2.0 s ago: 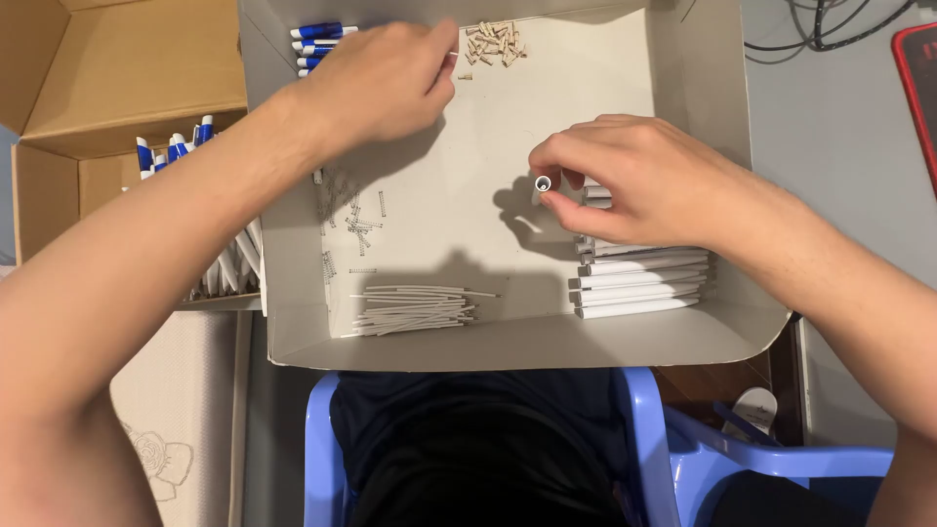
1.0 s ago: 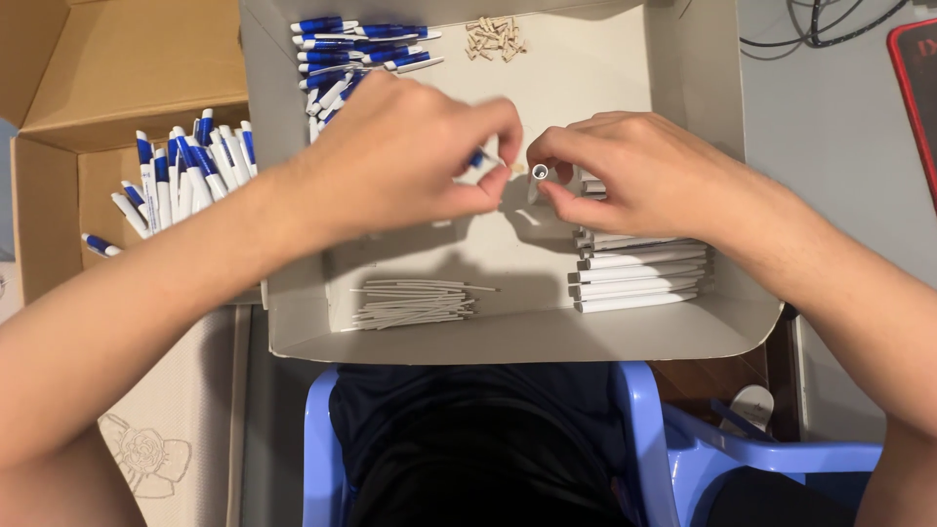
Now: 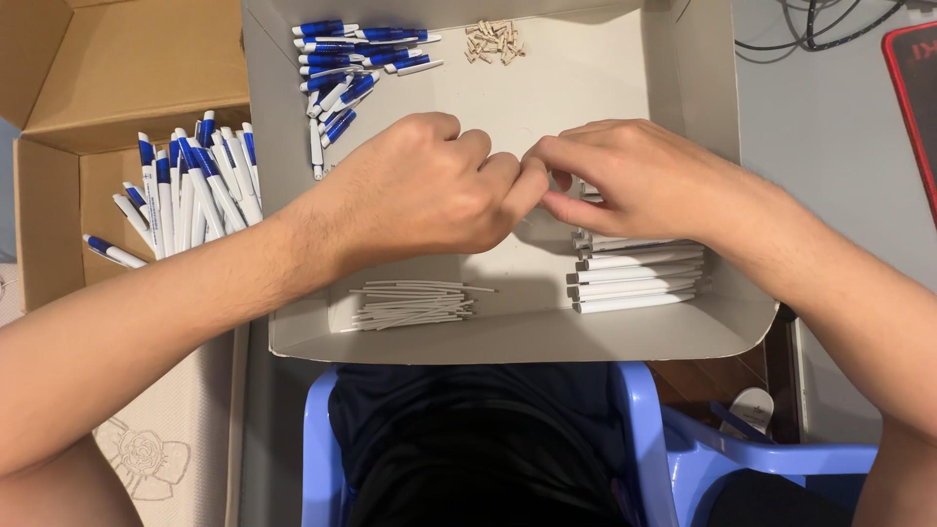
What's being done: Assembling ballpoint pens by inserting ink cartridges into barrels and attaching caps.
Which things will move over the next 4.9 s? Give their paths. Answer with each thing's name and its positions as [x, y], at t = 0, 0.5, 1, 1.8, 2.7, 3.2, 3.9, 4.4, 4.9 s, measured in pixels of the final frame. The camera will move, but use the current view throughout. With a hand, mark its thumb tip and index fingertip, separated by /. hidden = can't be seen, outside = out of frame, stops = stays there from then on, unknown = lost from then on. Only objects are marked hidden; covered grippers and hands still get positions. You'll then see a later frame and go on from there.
white pen barrel: [526, 198] [525, 202] [524, 205] [528, 177] [545, 169] [566, 160] [513, 141] [526, 146] [521, 156]
blue and white pen cap: hidden hidden hidden [488, 138] [495, 167] hidden hidden hidden hidden
left hand: [487, 165]/[489, 186] [481, 164]/[480, 200] [483, 175]/[488, 185] [489, 171]/[513, 136] [488, 181]/[540, 116] [528, 175]/[543, 146] [471, 161]/[484, 131] [458, 152]/[466, 152] [456, 169]/[466, 158]
right hand: [551, 194]/[553, 189] [551, 194]/[546, 190] [543, 192]/[545, 189] [539, 193]/[536, 170] [535, 170]/[524, 159] [560, 146]/[560, 152] [551, 132]/[533, 129] [543, 154]/[535, 142] [540, 174]/[532, 154]

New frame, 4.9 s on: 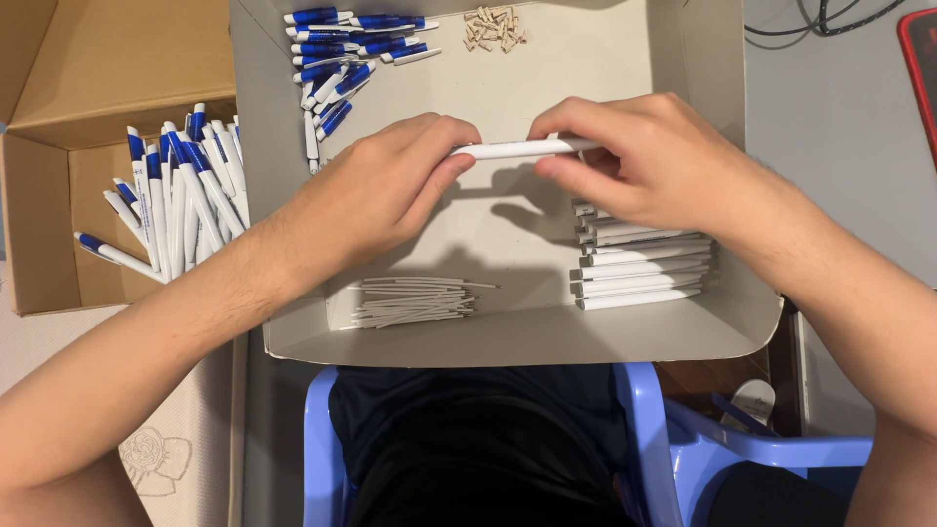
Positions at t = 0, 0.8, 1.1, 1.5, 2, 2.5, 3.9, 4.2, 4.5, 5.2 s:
white pen barrel: [527, 148] [527, 154] [518, 161] [521, 155] [520, 155] [515, 137] [401, 245] [404, 213] [420, 227] [163, 227]
blue and white pen cap: hidden hidden hidden hidden hidden [421, 132] [312, 216] [315, 214] [318, 221] [117, 145]
left hand: [460, 163]/[470, 151] [458, 164]/[469, 157] [466, 183]/[470, 160] [462, 169]/[467, 166] [455, 171]/[463, 166] [425, 146]/[441, 114] [273, 173]/[305, 175] [325, 228]/[333, 208] [333, 237]/[344, 192] [128, 133]/[121, 176]
right hand: [548, 167]/[539, 147] [546, 169]/[549, 151] [547, 162]/[578, 185] [546, 167]/[543, 169] [543, 174]/[535, 150] [550, 148]/[553, 156] [466, 194]/[497, 284] [472, 186]/[483, 182] [477, 228]/[488, 260] [537, 178]/[542, 184]

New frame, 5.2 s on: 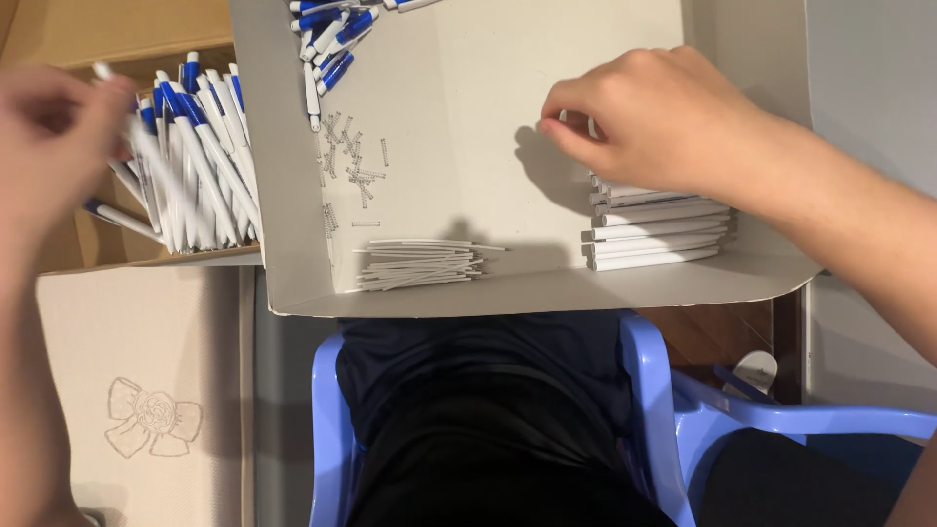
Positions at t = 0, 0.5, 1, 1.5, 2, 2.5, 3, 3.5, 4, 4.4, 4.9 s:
white pen barrel: [168, 179] hidden hidden hidden hidden [191, 168] stops
blue and white pen cap: [117, 91] [144, 108] [173, 127] stops
thin white ink cartridge: hidden hidden hidden hidden hidden hidden hidden hidden hidden [448, 217] [473, 174]
left hand: [128, 78]/[123, 125] [328, 137]/[320, 122] [355, 144]/[370, 160] [318, 129]/[356, 146] [335, 146]/[351, 150] [384, 149]/[378, 147] [395, 151]/[393, 143] [382, 207]/[395, 229] [395, 211]/[387, 240] [397, 190]/[414, 220] [421, 186]/[410, 198]
right hand: [558, 124]/[561, 133] [559, 150]/[586, 165] [556, 157]/[584, 172] [544, 163]/[581, 172] [545, 160]/[572, 170] [549, 146]/[571, 163] [555, 142]/[566, 159] [557, 149]/[586, 163] [540, 164]/[579, 172] [533, 163]/[571, 175] [543, 120]/[560, 136]

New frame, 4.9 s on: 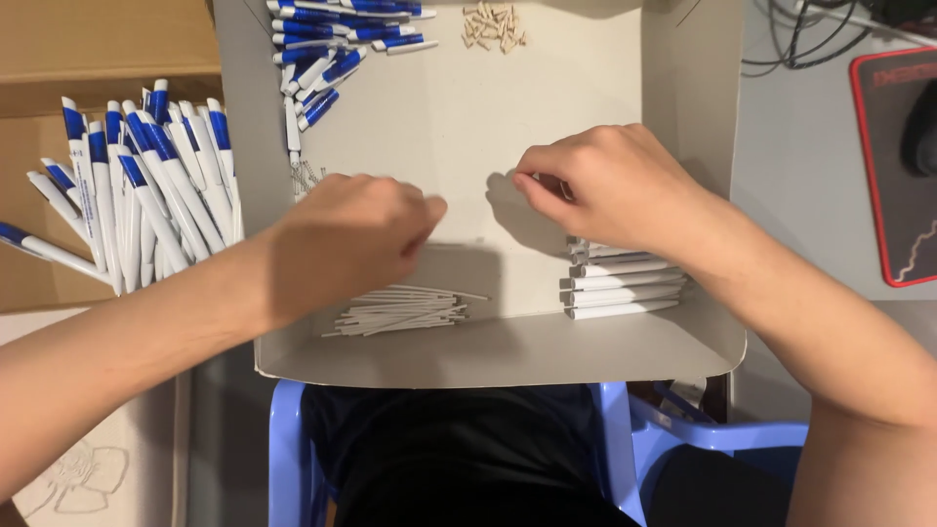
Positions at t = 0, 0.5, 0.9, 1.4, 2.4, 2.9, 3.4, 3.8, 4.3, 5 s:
small metal spring: hidden [495, 198] [490, 105] [506, 121] [583, 46] [591, 62] [534, 125] [508, 162] hidden hidden
thin white ink cartridge: [460, 229] [510, 178] [527, 178] [528, 182] [628, 89] [634, 96] [574, 137] [550, 162] [542, 163] hidden
white pen barrel: hidden hidden hidden hidden hidden hidden [474, 121] [468, 166] [486, 178] [520, 172]
left hand: [404, 235]/[393, 248] [486, 211]/[475, 211] [485, 123]/[484, 127] [507, 134]/[505, 135] [556, 163]/[557, 158] [585, 161]/[585, 165] [487, 136]/[484, 113] [500, 180]/[495, 155] [505, 194]/[497, 170] [539, 172]/[535, 156]
right hand: [526, 180]/[540, 194] [517, 169]/[487, 168] [522, 168]/[534, 199] [523, 172]/[535, 200] [613, 74]/[621, 63] [613, 86]/[634, 82] [555, 137]/[572, 130] [527, 166]/[526, 163] [546, 162]/[526, 115] [517, 191]/[542, 190]

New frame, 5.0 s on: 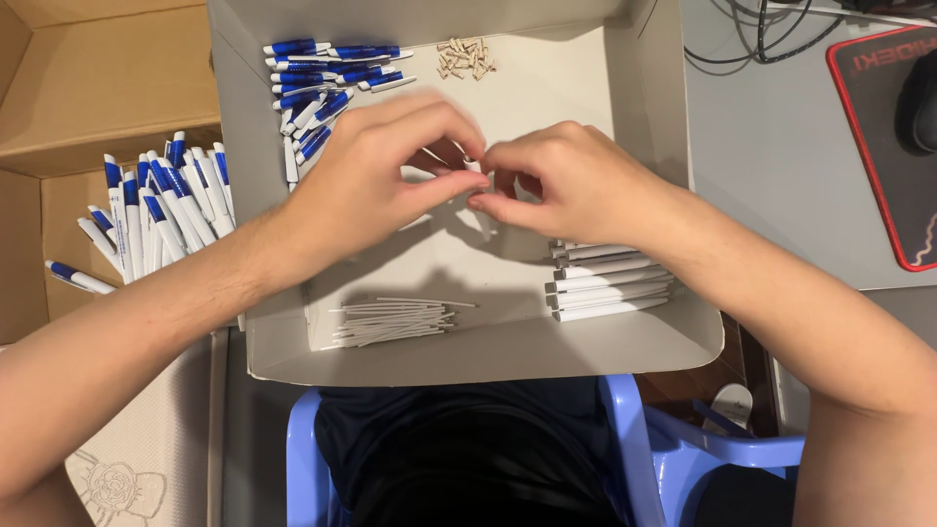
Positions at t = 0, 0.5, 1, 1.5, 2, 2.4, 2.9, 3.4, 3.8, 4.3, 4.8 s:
small beige plastic piece: hidden hidden hidden [467, 152] [475, 165] [472, 170] [475, 171] [478, 167] [469, 165] [468, 172] [461, 181]
left hand: [485, 180]/[477, 166] [428, 73]/[436, 72] [429, 79]/[434, 77] [455, 146]/[464, 150] [456, 159]/[461, 166] [457, 162]/[463, 167] [460, 169]/[465, 167] [464, 168]/[467, 171] [437, 152]/[448, 119] [295, 143]/[301, 140] [383, 132]/[385, 111]
right hand: [481, 202]/[507, 200] [496, 202]/[529, 215] [494, 201]/[532, 213] [492, 194]/[523, 207] [490, 199]/[525, 212] [489, 202]/[522, 213] [489, 202]/[525, 213] [488, 201]/[524, 212] [489, 200]/[523, 211] [486, 205]/[522, 214] [487, 215]/[526, 222]

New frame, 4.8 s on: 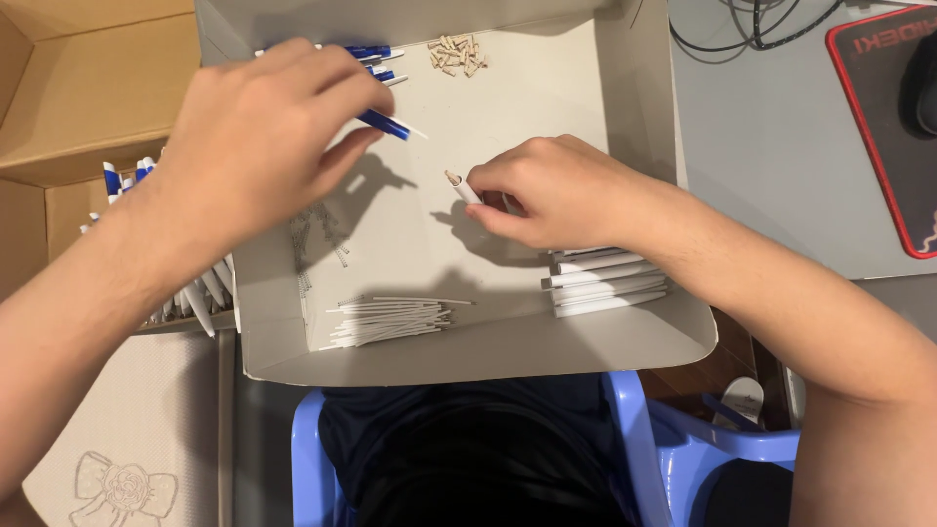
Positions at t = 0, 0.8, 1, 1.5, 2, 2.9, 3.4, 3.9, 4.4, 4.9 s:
white pen barrel: [468, 195] [471, 200] [468, 198] [467, 189] [470, 190] [468, 199] [484, 182] [499, 270] [504, 277] [499, 269]
small beige plastic piece: [451, 177] [447, 183] [435, 182] [426, 174] hidden hidden hidden hidden hidden hidden
blue and white pen cap: [384, 123] [423, 171] [407, 169] [390, 167] [402, 184] [421, 204] [406, 189] [425, 291] [401, 296] [402, 288]
left hand: [370, 130]/[370, 109] [403, 159]/[404, 157] [389, 161]/[390, 154] [375, 177]/[385, 159] [394, 196]/[398, 175] [430, 217]/[430, 196] [418, 204]/[421, 192] [433, 310]/[447, 263] [407, 313]/[430, 274] [406, 298]/[417, 268]
right hand: [478, 210]/[518, 217] [476, 212]/[521, 215] [474, 212]/[519, 215] [474, 202]/[505, 210] [472, 202]/[496, 204] [473, 206]/[487, 217] [512, 201]/[499, 163] [554, 267]/[534, 249] [565, 274]/[543, 268] [555, 272]/[534, 261]

